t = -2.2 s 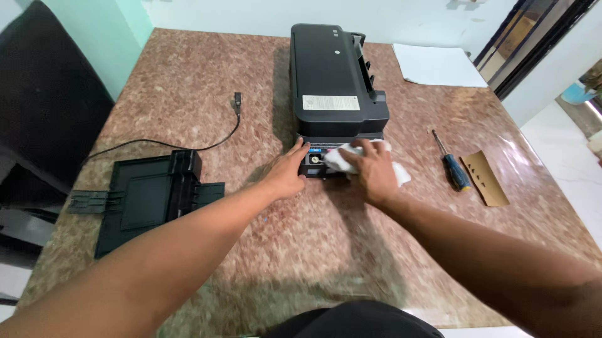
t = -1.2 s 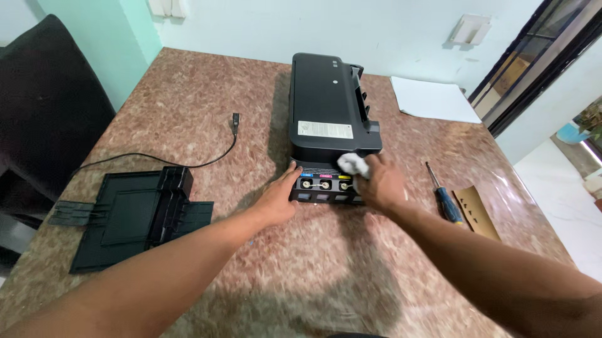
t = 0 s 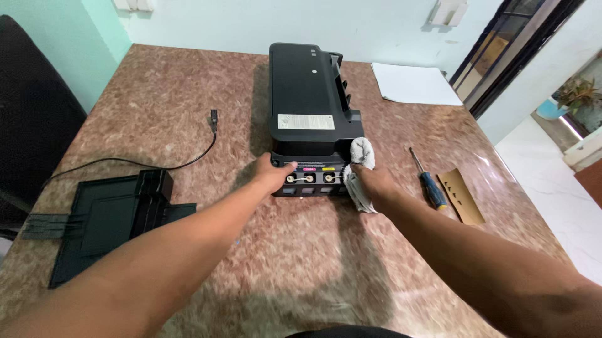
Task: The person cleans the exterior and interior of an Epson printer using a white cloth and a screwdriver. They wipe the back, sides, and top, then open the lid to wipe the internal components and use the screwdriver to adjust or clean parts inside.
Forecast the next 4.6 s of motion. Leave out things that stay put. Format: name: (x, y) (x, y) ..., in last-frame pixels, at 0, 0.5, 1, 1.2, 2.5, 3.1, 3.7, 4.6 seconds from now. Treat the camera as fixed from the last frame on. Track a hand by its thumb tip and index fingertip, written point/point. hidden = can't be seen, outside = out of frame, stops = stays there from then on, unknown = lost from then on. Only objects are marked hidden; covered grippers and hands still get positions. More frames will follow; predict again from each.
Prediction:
black Epson printer: (313, 115) (312, 115) (321, 116) (320, 118) (326, 121) (315, 125) (320, 118) (317, 123)
white cloth: (360, 173) (361, 179) (367, 175) (376, 173) (392, 180) (413, 164) (382, 186) (383, 180)
left hand: (295, 165)/(281, 160) (288, 164)/(268, 156) (299, 168)/(285, 159) (310, 171)/(295, 163) (323, 115)/(328, 127) (329, 127)/(320, 141) (297, 101)/(295, 120) (296, 105)/(297, 118)
right hand: (354, 165)/(358, 175) (354, 172)/(356, 173) (362, 168)/(365, 163) (371, 165)/(374, 162) (391, 174)/(404, 165) (414, 160)/(409, 161) (377, 213)/(375, 179) (390, 208)/(379, 170)

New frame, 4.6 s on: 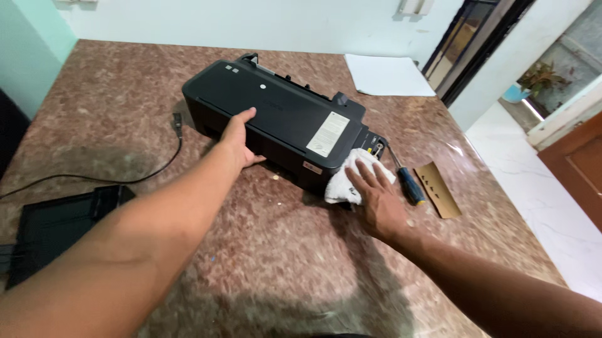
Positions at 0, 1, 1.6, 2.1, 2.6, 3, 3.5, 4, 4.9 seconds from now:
black Epson printer: (280, 124) (267, 129) stops
white cloth: (355, 177) (365, 161) (367, 172) (357, 172) (356, 161) (346, 156) (350, 123) (348, 144) (340, 111)
left hand: (256, 107)/(261, 120) (245, 144)/(210, 157) (260, 150)/(243, 122) (267, 161)/(252, 127) stops
right hand: (365, 206)/(350, 168) (356, 188)/(362, 153) (366, 198)/(366, 164) (364, 192)/(360, 157) (363, 164)/(356, 158) (346, 156)/(351, 132) (348, 123)/(342, 116) (349, 147)/(356, 126) (344, 125)/(345, 105)

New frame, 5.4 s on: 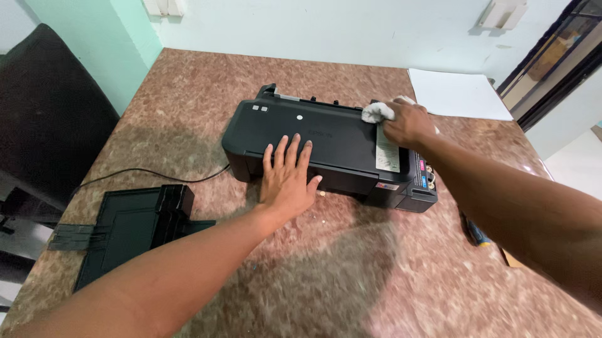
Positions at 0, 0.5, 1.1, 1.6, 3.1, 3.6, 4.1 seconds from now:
white cloth: (384, 112) (396, 119) (400, 158) (397, 160) (385, 175) (400, 179) (327, 164)
left hand: (318, 178)/(307, 143) (319, 177)/(307, 141) (319, 181)/(306, 144) (286, 156)/(283, 170) (292, 181)/(288, 186) (291, 180)/(283, 185) (289, 183)/(282, 188)
right hand: (391, 123)/(386, 110) (399, 131)/(399, 119) (402, 177)/(410, 146) (398, 173)/(406, 146) (381, 205)/(367, 167) (393, 210)/(386, 173) (330, 196)/(306, 161)

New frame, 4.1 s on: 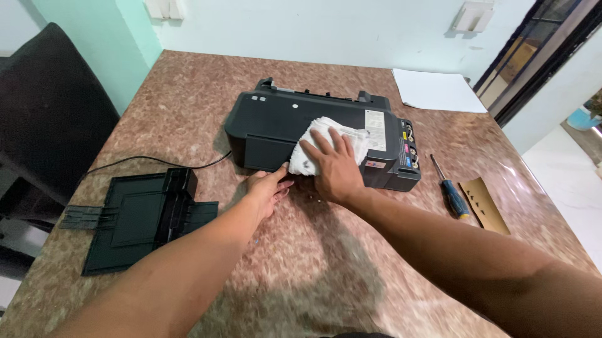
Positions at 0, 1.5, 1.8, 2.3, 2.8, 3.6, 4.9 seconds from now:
white cloth: (324, 145) (390, 164) (402, 163) (414, 153) (417, 137) (413, 144) (404, 144)
left hand: (287, 165)/(281, 171) (311, 200)/(309, 197) (286, 195)/(288, 192) (234, 177)/(228, 162) (242, 178)/(232, 153) (240, 171)/(239, 155) (263, 126)/(251, 129)
right hand: (326, 174)/(305, 142) (391, 185)/(400, 145) (399, 182)/(416, 147) (400, 169)/(432, 150) (411, 153)/(431, 133) (413, 151)/(413, 135) (395, 163)/(416, 135)

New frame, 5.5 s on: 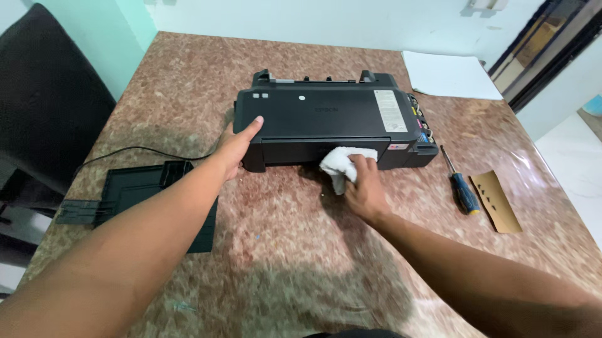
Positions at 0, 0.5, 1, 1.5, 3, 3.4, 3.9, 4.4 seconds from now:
black Epson printer: (329, 122) (326, 122) (330, 123) (331, 123) (339, 126) (342, 114) (342, 100) (350, 97)
white cloth: (343, 165) (426, 153) (382, 171) (424, 141) (454, 128) (463, 111) (462, 95) (375, 108)
left hand: (260, 119)/(250, 120) (258, 118)/(250, 119) (260, 120)/(246, 120) (263, 118)/(249, 120) (251, 81)/(238, 110) (251, 59)/(227, 93) (263, 66)/(253, 69) (271, 72)/(247, 70)
right hand: (353, 185)/(352, 160) (432, 156)/(426, 141) (387, 169)/(392, 158) (433, 140)/(439, 131) (448, 114)/(459, 129) (459, 94)/(464, 116) (459, 87)/(464, 99) (379, 129)/(385, 95)

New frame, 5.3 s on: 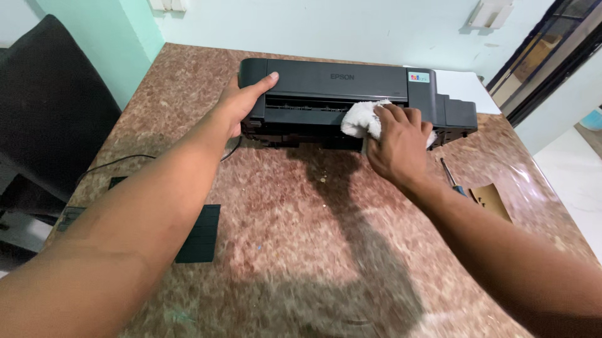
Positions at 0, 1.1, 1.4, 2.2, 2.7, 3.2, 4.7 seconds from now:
white cloth: (369, 120) (280, 122) (291, 122) (359, 122) (293, 126) (333, 127) (359, 129)
right hand: (372, 135)/(379, 110) (294, 149)/(290, 107) (295, 148)/(304, 105) (365, 146)/(378, 108) (302, 145)/(309, 108) (334, 143)/(348, 107) (378, 146)/(359, 107)

